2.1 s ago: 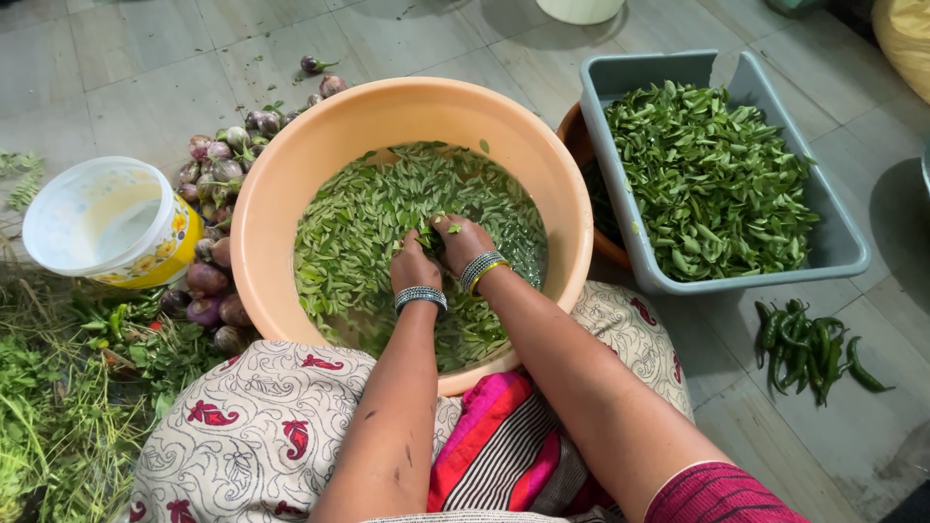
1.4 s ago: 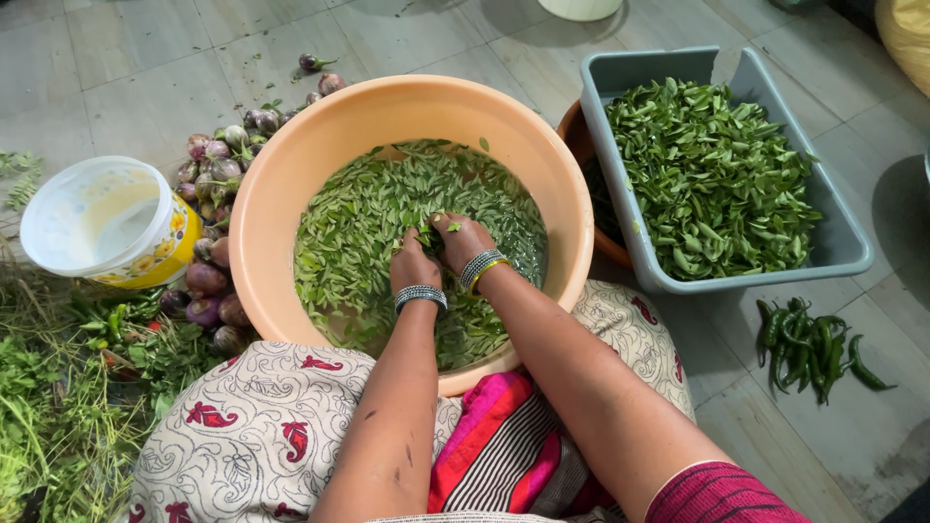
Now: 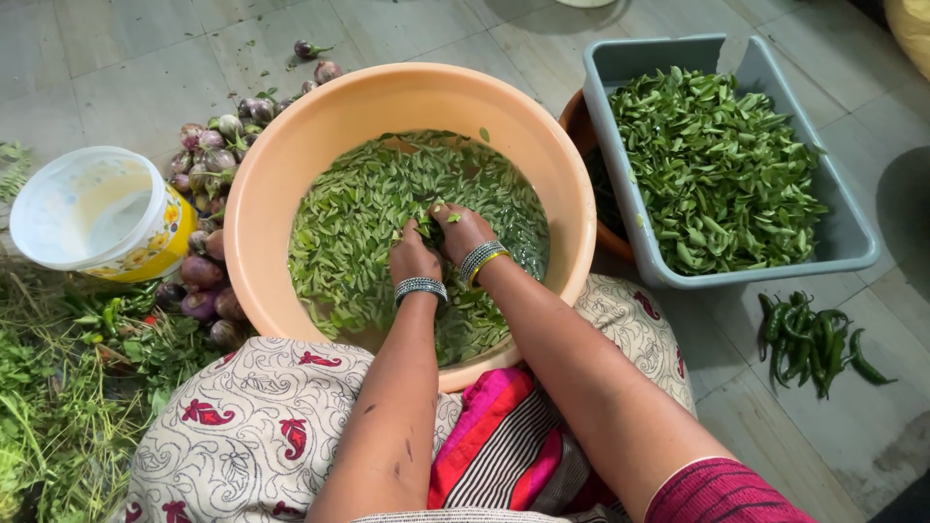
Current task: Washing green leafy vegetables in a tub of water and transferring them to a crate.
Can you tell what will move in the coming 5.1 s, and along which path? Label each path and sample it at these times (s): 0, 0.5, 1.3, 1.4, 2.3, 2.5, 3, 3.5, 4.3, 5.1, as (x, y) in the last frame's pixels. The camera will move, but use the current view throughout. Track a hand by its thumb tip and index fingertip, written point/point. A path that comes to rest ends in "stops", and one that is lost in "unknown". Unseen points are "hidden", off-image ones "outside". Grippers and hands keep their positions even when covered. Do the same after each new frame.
handful of green leaves: (427, 224) (428, 223) (429, 224) (430, 224) (429, 223) (430, 222) (449, 197) (667, 61) (742, 77) hidden
heap of green leaves: (715, 171) (715, 171) (715, 171) (715, 171) (715, 171) (715, 171) (715, 171) (715, 171) (715, 171) (690, 149)
left hand: (420, 243)/(412, 220) (420, 244)/(412, 220) (421, 243)/(413, 219) (421, 243)/(415, 220) (424, 243)/(416, 219) (422, 246)/(415, 219) (438, 219)/(427, 189) (664, 70)/(643, 64) (735, 93)/(724, 92) (675, 140)/(674, 108)
right hand: (442, 241)/(432, 212) (442, 239)/(432, 212) (442, 236)/(432, 209) (443, 239)/(434, 212) (440, 239)/(433, 208) (442, 241)/(434, 210) (455, 211)/(453, 186) (680, 81)/(703, 53) (756, 89)/(772, 59) (695, 180)/(731, 129)

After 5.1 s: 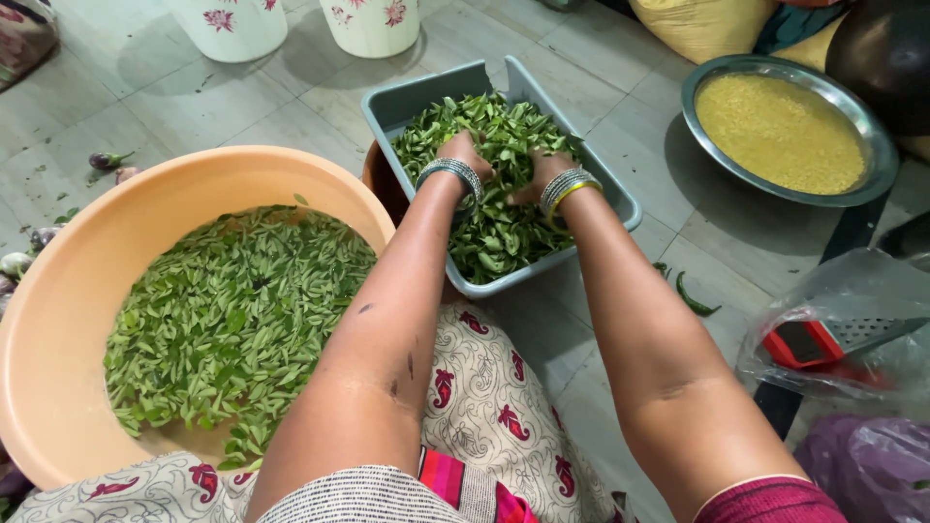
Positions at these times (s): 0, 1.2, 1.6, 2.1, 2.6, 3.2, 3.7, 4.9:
mass of wet green leaves: (232, 320) (232, 320) (232, 320) (232, 320) (232, 320) (232, 320) (232, 320) (254, 311)
heap of green leaves: (497, 177) (507, 179) (510, 181) (501, 179) (497, 171) (504, 174) (501, 174) (522, 185)
left hand: (486, 171)/(480, 142) (504, 202)/(500, 192) (500, 164)/(496, 127) (501, 181)/(495, 155) (514, 210)/(515, 174) (532, 244)/(535, 215) (521, 229)/(522, 218) (317, 350)/(243, 288)
right hand: (512, 203)/(530, 151) (559, 178)/(544, 161) (506, 161)/(500, 131) (499, 125)/(497, 117) (536, 197)/(531, 171) (577, 200)/(555, 189) (560, 187)/(555, 170) (351, 335)/(327, 255)

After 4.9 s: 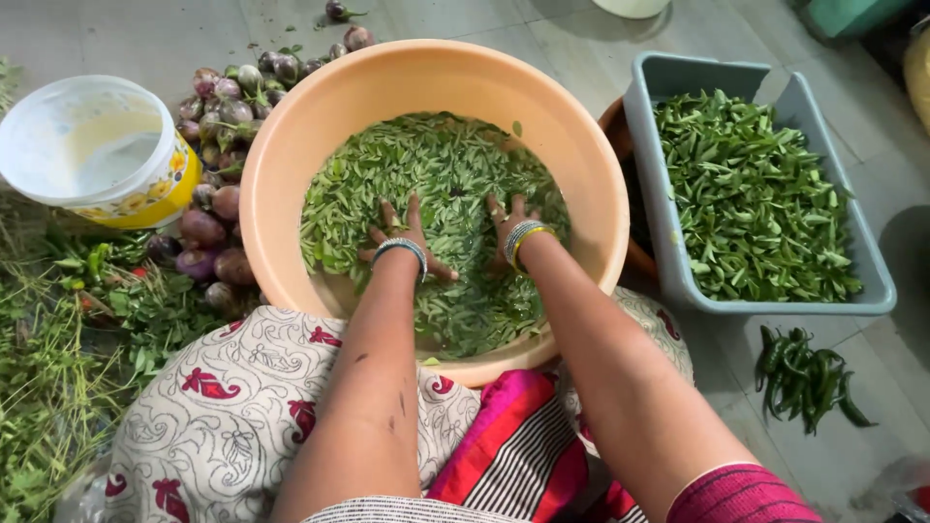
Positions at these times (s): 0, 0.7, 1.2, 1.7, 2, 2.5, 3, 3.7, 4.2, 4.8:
handful of green leaves: hidden (454, 215) (454, 211) (449, 213) (447, 205) (443, 194) (454, 196) (454, 197) (448, 200) (444, 204)
left hand: (458, 280)/(410, 192) (436, 228)/(435, 202) (435, 226)/(435, 198) (433, 225)/(433, 196) (435, 217)/(431, 186) (433, 210)/(427, 178) (443, 190)/(439, 180) (442, 200)/(436, 180) (437, 202)/(432, 183) (440, 207)/(430, 187)
right hand: (486, 279)/(490, 193) (471, 237)/(474, 197) (473, 231)/(472, 190) (466, 242)/(462, 197) (463, 236)/(463, 191) (449, 242)/(458, 184) (445, 227)/(466, 180) (455, 220)/(463, 184) (447, 225)/(466, 185) (443, 234)/(460, 189)

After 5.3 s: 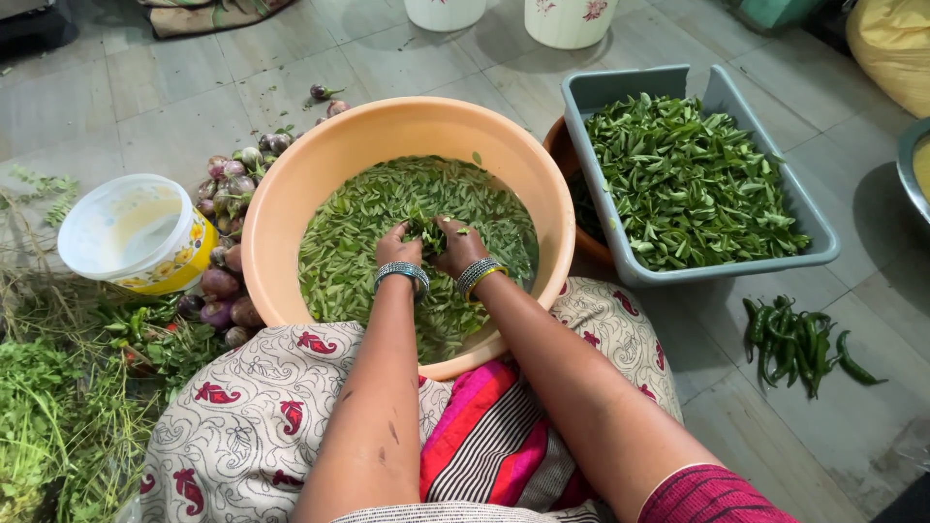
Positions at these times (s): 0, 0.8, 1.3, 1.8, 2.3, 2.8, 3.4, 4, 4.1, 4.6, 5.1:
handful of green leaves: (424, 232) (425, 230) (427, 225) (521, 142) (708, 100) (706, 109) hidden hidden hidden hidden hidden
left hand: (420, 237)/(409, 221) (420, 237)/(414, 221) (423, 232)/(415, 215) (507, 148)/(504, 123) (707, 114)/(699, 91) (695, 118)/(688, 117) (695, 83)/(691, 102) (574, 107)/(585, 97) (524, 124)/(530, 117) (432, 265)/(414, 227) (443, 288)/(428, 257)
right hand: (428, 258)/(436, 217) (435, 259)/(436, 215) (434, 253)/(439, 209) (517, 171)/(539, 125) (692, 136)/(723, 82) (686, 128)/(699, 95) (692, 130)/(700, 120) (667, 139)/(666, 127) (635, 132)/(639, 121) (449, 276)/(444, 226) (464, 290)/(459, 252)

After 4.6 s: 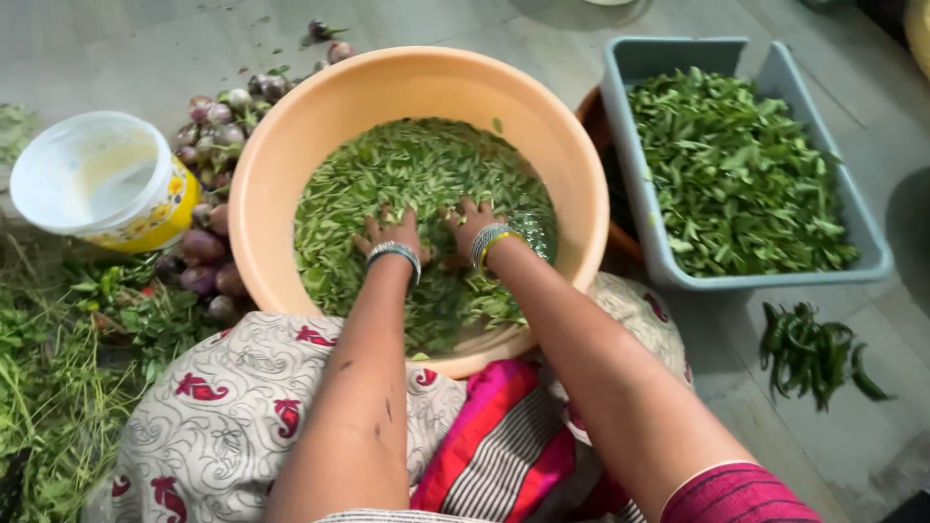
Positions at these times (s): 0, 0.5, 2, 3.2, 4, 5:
left hand: (426, 253)/(409, 208) (436, 278)/(421, 241) (434, 276)/(428, 236) (424, 238)/(422, 218) (422, 261)/(420, 240) (412, 251)/(415, 212)
right hand: (444, 269)/(442, 211) (458, 282)/(456, 238) (453, 285)/(450, 259) (448, 227)/(445, 207) (443, 215)/(457, 214) (443, 239)/(446, 200)

